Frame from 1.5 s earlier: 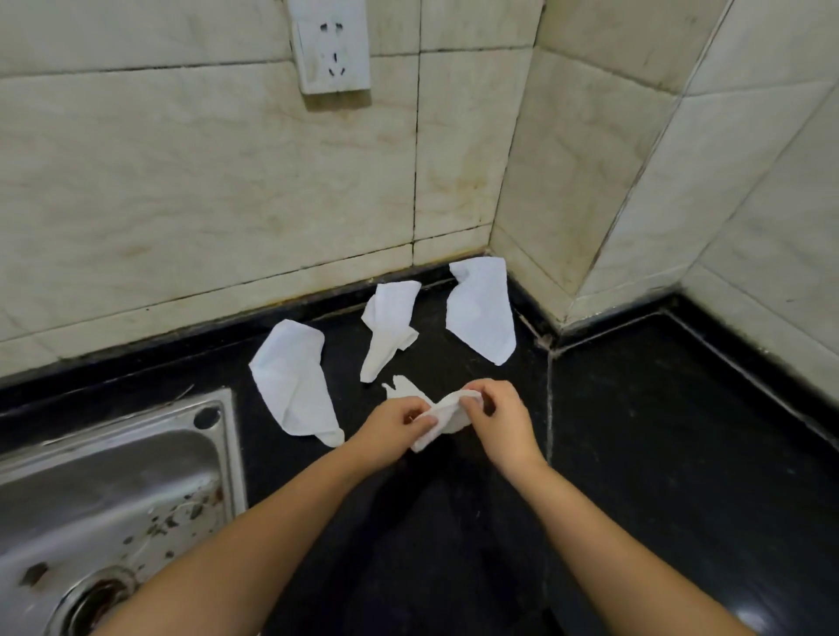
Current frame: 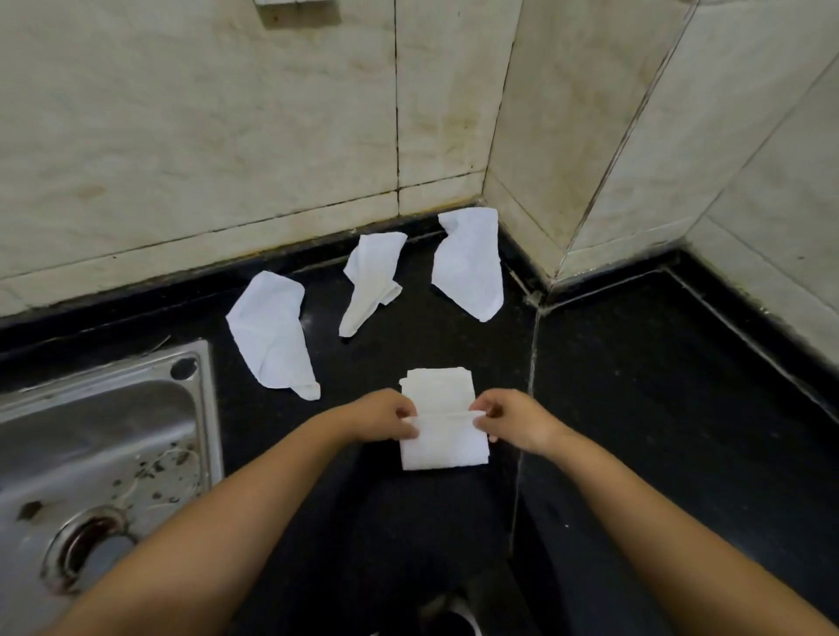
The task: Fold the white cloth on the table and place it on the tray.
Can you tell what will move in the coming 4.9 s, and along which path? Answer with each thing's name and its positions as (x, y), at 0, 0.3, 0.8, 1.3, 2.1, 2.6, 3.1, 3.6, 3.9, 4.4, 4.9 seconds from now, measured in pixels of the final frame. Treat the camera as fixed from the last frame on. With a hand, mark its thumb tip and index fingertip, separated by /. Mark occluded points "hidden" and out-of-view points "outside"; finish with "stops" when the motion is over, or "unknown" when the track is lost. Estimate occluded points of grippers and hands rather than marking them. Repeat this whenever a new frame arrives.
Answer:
white cloth: (443, 422) (439, 404) (440, 404) (464, 398) outside hidden hidden hidden hidden hidden hidden
left hand: (415, 432)/(402, 436) (409, 380)/(406, 383) (414, 395)/(392, 387) (439, 398)/(434, 380) outside unknown
right hand: (477, 420)/(471, 418) (465, 371)/(465, 373) (463, 386)/(482, 388) (492, 396)/(493, 391) outside unknown

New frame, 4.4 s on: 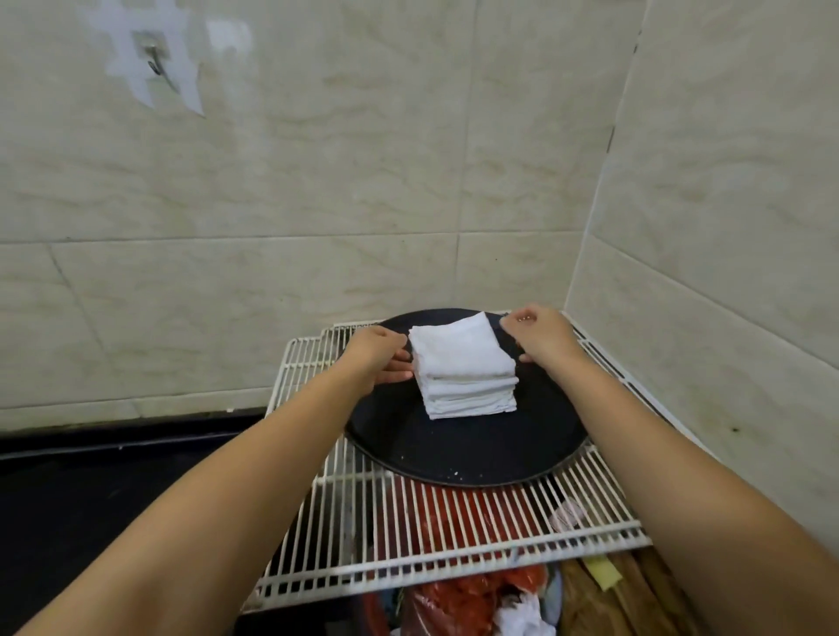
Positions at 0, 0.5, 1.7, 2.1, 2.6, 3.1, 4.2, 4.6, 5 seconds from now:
left hand: (406, 337)/(407, 343) outside unknown
right hand: (502, 319)/(503, 323) (3, 489)/(29, 484) unknown

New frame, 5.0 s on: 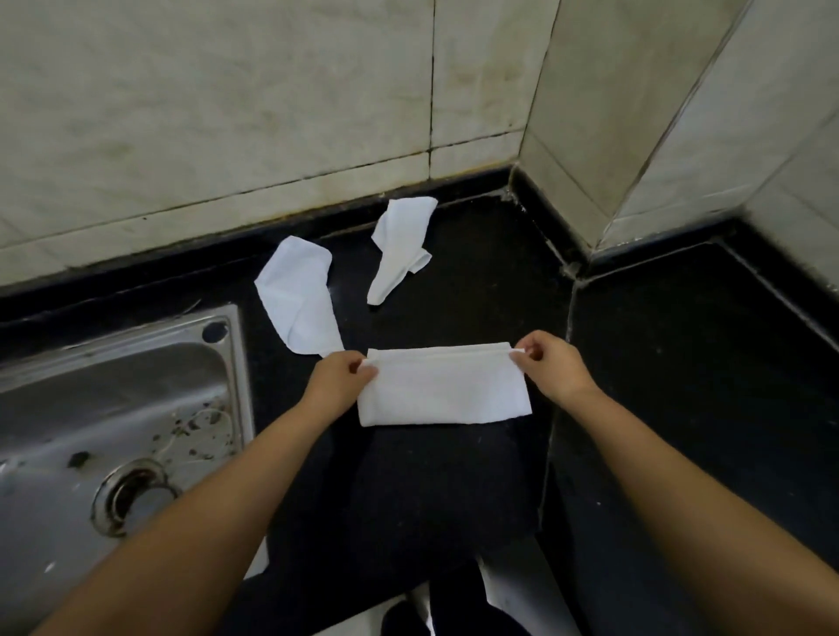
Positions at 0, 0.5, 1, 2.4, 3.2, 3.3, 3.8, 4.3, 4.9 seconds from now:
white cloth: (443, 386) (447, 378) (470, 394) (415, 383) (500, 402) (536, 462) outside hidden hidden
left hand: (370, 368)/(358, 382) (383, 351)/(378, 326) (498, 357)/(531, 356) (382, 372)/(362, 381) (463, 386)/(473, 377) (494, 435)/(507, 425) outside unknown
right hand: (513, 350)/(515, 353) (509, 340)/(517, 330) (522, 398)/(530, 407) (446, 360)/(460, 358) (547, 399)/(542, 391) (588, 463)/(584, 455) outside unknown

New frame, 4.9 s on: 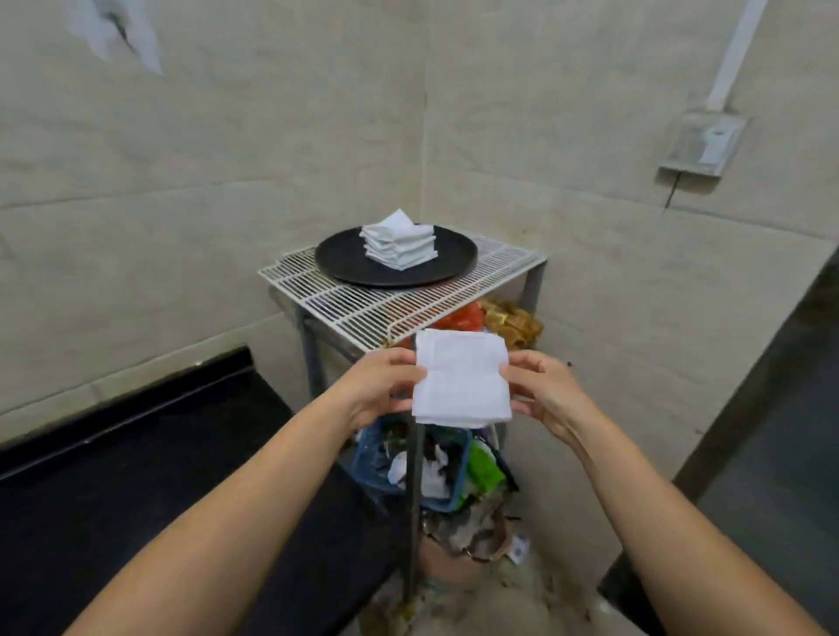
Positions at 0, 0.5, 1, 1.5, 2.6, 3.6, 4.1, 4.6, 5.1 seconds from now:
white cloth: (461, 378) (423, 195) (407, 215) (421, 208) hidden hidden hidden hidden hidden
left hand: (428, 376)/(432, 366) (396, 205)/(395, 198) (382, 236)/(383, 229) (320, 263)/(317, 259) unknown
right hand: (498, 370)/(497, 365) (435, 200)/(435, 193) (410, 226)/(410, 222) (361, 214)/(349, 208) unknown

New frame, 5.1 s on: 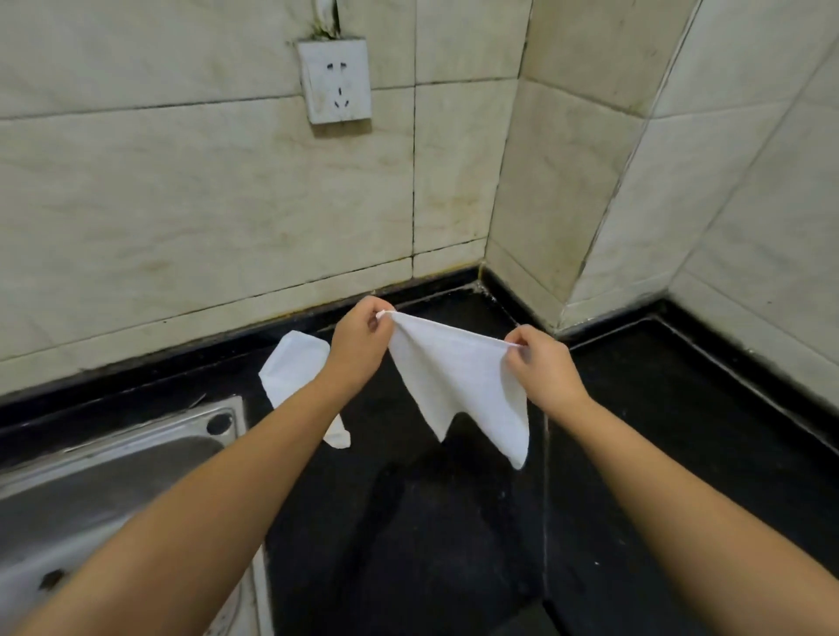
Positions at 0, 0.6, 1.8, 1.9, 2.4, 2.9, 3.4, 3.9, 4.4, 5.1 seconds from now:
white cloth: (461, 378) (455, 380) (471, 466) (441, 432) (455, 455) (422, 439) (420, 448) (517, 465) outside hidden
left hand: (385, 313)/(396, 317) (384, 386)/(393, 390) (491, 421)/(512, 406) (516, 438)/(540, 430) (476, 405)/(504, 396) (377, 455)/(395, 442) (393, 444)/(371, 440) (487, 455)/(484, 458) outside unknown
right hand: (514, 348)/(505, 350) (532, 387)/(529, 390) (524, 437)/(536, 447) (521, 452)/(538, 459) (501, 440)/(504, 432) (395, 469)/(397, 458) (443, 431)/(452, 432) (558, 470)/(553, 468) outside unknown

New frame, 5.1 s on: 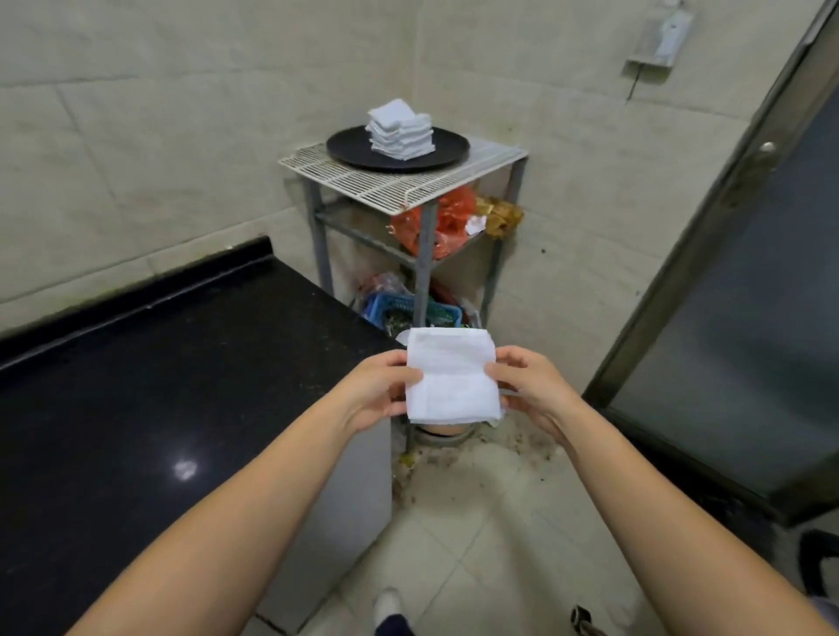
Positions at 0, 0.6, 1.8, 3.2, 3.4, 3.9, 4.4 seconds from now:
white cloth: (452, 376) (445, 148) (403, 105) hidden hidden hidden hidden
left hand: (422, 381)/(430, 362) (424, 145)/(426, 141) (350, 110)/(346, 115) unknown
right hand: (485, 369)/(480, 363) (464, 144)/(459, 141) (392, 77)/(385, 74) unknown

